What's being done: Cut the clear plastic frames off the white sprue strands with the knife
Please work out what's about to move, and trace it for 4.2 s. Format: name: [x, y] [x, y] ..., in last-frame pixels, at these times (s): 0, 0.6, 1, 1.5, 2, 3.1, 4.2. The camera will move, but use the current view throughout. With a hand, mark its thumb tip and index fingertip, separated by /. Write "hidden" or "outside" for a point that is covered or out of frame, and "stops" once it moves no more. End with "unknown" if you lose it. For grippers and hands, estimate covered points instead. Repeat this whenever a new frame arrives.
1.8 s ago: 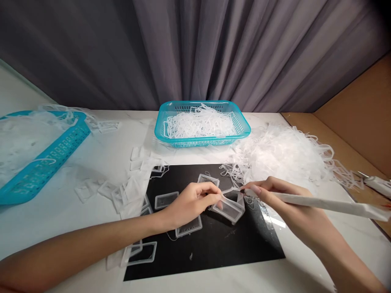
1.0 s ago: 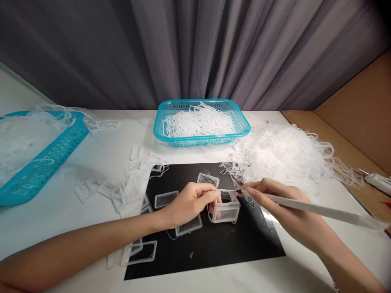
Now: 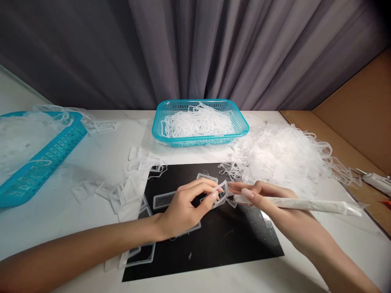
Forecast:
white-wrapped craft knife: [298, 204] [289, 195] [288, 194] [315, 204] [297, 224] [289, 231] [311, 220]
clear plastic frames with attached strands: [221, 195] [218, 191] [212, 184] [211, 184] [219, 200] [225, 206] [217, 196]
left hand: [216, 195]/[221, 201] [211, 188]/[218, 201] [206, 176]/[212, 186] [207, 172]/[214, 177] [220, 196]/[225, 176] [217, 209]/[231, 186] [215, 192]/[223, 177]
right hand: [244, 190]/[249, 210] [245, 184]/[248, 203] [246, 186]/[253, 203] [256, 184]/[264, 200] [242, 201]/[241, 216] [232, 200]/[239, 219] [250, 190]/[252, 209]

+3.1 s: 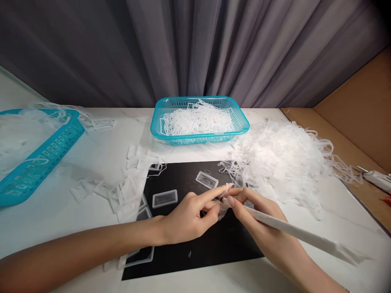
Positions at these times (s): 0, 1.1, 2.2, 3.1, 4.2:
white-wrapped craft knife: [290, 230] [313, 219] [331, 175] [273, 101] [265, 192]
clear plastic frames with attached strands: [224, 204] [217, 195] [212, 190] [210, 189] [215, 201]
left hand: [217, 208]/[231, 185] [215, 191]/[223, 175] [206, 173]/[215, 164] [205, 195]/[210, 165] [213, 206]/[207, 156]
right hand: [231, 199]/[239, 218] [250, 188]/[252, 208] [295, 171]/[298, 174] [234, 108]/[238, 117] [228, 192]/[223, 197]

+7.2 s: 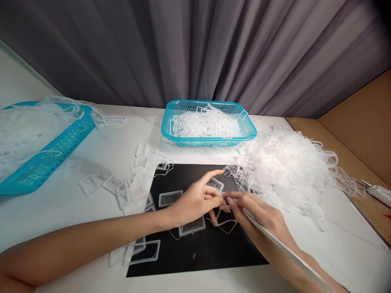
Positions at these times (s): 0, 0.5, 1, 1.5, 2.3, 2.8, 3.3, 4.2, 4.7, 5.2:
white-wrapped craft knife: [278, 243] [316, 211] [321, 192] [285, 193] [275, 254] [259, 263] [274, 201] [277, 202] [290, 203] [290, 213]
clear plastic frames with attached strands: [224, 204] [228, 194] [227, 190] [231, 213] [219, 200] [214, 191] [220, 191] [221, 191] [221, 188] [224, 185]
left hand: [224, 200]/[225, 172] [219, 183]/[219, 168] [218, 183]/[221, 174] [230, 210]/[232, 222] [223, 188]/[220, 200] [219, 178]/[217, 189] [224, 181]/[228, 190] [223, 184]/[226, 189] [215, 167]/[217, 162] [221, 192]/[224, 196]
right hand: [234, 205]/[229, 214] [258, 185]/[259, 195] [267, 177]/[269, 189] [249, 181]/[258, 198] [237, 224]/[237, 239] [238, 239]/[227, 243] [242, 190]/[243, 206] [241, 187]/[243, 203] [248, 184]/[249, 204] [243, 188]/[244, 207]

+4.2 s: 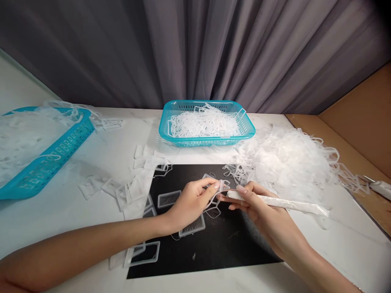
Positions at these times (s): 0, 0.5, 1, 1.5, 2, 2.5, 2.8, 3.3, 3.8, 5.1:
white-wrapped craft knife: [276, 202] [289, 202] [289, 213] [291, 225] [284, 206] [283, 209] [285, 208] [281, 211] [285, 211] [260, 223]
left hand: [222, 184]/[225, 189] [213, 167]/[215, 162] [220, 192]/[223, 196] [220, 196]/[223, 202] [222, 191]/[226, 197] [222, 192]/[227, 198] [222, 191]/[227, 198] [221, 193]/[225, 203] [222, 183]/[225, 189] unknown
right hand: [240, 187]/[242, 203] [246, 184]/[248, 203] [241, 188]/[243, 207] [237, 192]/[238, 208] [244, 185]/[242, 205] [240, 186]/[242, 205] [241, 187]/[242, 205] [237, 187]/[241, 207] [243, 183]/[247, 198] [230, 215]/[225, 221]

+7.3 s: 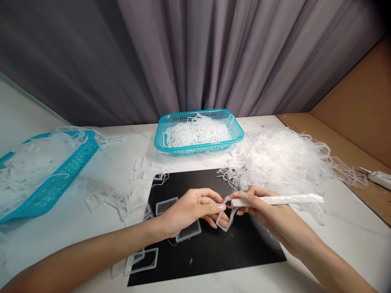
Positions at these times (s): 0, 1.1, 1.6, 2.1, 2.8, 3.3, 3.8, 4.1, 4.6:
white-wrapped craft knife: [276, 200] [272, 207] [272, 211] [275, 219] [282, 248] [293, 214] [309, 190] [276, 198] [273, 192]
clear rectangular plastic frame: [227, 214] [228, 206] [228, 206] [227, 207] [225, 195] [226, 186] [220, 181] [216, 188] [216, 197]
left hand: [227, 204]/[226, 206] [223, 200]/[224, 202] [225, 203]/[225, 205] [226, 206]/[226, 208] [220, 204]/[226, 201] [215, 191]/[213, 194] [208, 177]/[209, 182] [208, 175]/[212, 181] [212, 183]/[214, 186]
right hand: [241, 191]/[246, 209] [241, 190]/[246, 211] [235, 192]/[243, 214] [231, 194]/[236, 213] [229, 204]/[231, 219] [249, 185]/[250, 195] [259, 179]/[263, 192] [238, 191]/[244, 207] [247, 183]/[241, 184]

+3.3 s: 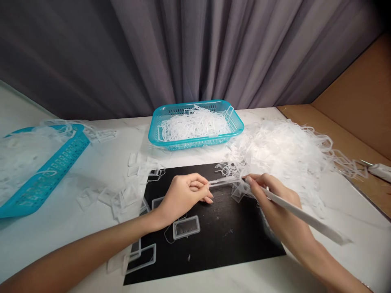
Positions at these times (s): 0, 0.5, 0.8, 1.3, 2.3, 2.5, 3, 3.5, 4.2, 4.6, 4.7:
white-wrapped craft knife: [294, 211] [312, 185] [277, 194] [274, 188] [258, 190] [266, 186] [307, 200] [278, 197] [285, 216] [278, 192] [281, 194]
clear rectangular plastic frame: [224, 181] [217, 176] [213, 183] [212, 193] [213, 197] [213, 197] [214, 201] [215, 203] [215, 204] [215, 197] [214, 197]
left hand: [213, 187]/[211, 190] [205, 173]/[207, 178] [205, 171]/[209, 177] [209, 179]/[212, 183] [210, 184]/[211, 188] [211, 187]/[212, 192] [212, 189]/[216, 196] [214, 190]/[217, 197] [217, 193]/[222, 200] [209, 184]/[214, 183] [210, 187]/[211, 182]
right hand: [249, 181]/[249, 191] [259, 174]/[263, 188] [237, 187]/[243, 203] [247, 178]/[240, 180] [239, 184]/[235, 195] [244, 180]/[236, 194] [248, 183]/[257, 203] [240, 185]/[243, 204] [234, 190]/[235, 206] [243, 181]/[241, 198] [243, 181]/[241, 198]

